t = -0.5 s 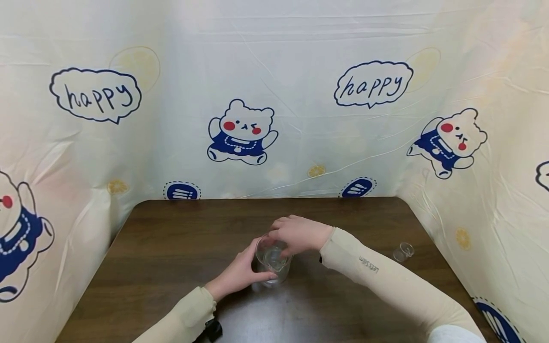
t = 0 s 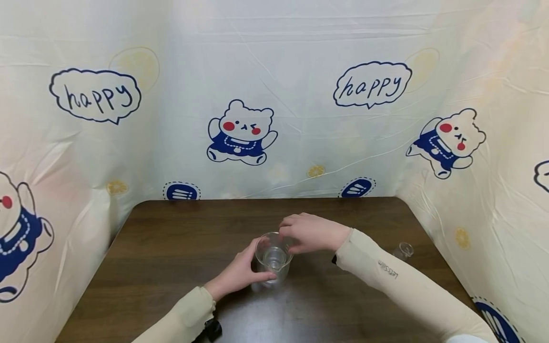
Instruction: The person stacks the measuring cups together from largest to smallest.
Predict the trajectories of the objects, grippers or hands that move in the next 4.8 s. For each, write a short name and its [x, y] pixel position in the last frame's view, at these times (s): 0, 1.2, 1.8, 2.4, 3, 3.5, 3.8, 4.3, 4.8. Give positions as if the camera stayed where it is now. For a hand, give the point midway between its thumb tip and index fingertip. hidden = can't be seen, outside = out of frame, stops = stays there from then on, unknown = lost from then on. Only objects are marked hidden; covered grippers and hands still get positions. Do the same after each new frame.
right hand: [278, 248] [328, 243] [360, 238] [385, 248] [405, 251] [400, 253] stops

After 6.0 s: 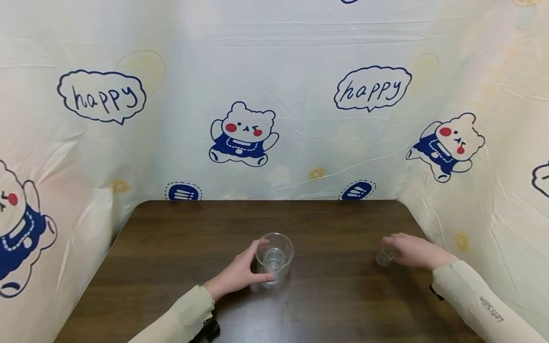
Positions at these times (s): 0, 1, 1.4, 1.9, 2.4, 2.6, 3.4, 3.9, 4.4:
smallest clear measuring cup: [386, 255] [369, 250] [362, 247] [356, 248] [346, 248] [341, 247] [319, 243] [305, 239] [293, 237]
right hand: [381, 256] [364, 249] [357, 247] [351, 248] [341, 246] [337, 244] [314, 237] [301, 235] [288, 237]

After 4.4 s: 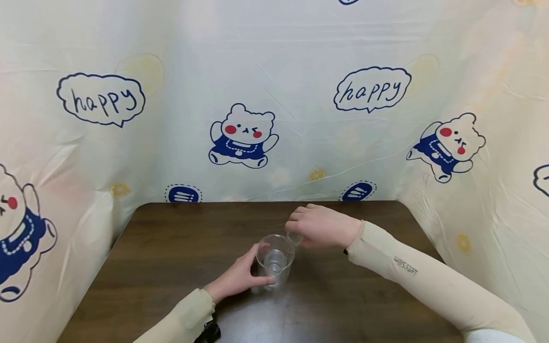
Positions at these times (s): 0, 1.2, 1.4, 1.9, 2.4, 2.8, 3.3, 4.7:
smallest clear measuring cup: [293, 239] [278, 251] [277, 253] [276, 255] [275, 258] stops
right hand: [288, 239] [270, 252] [268, 253] [265, 255] [264, 256] [264, 254] [269, 247] [308, 242]

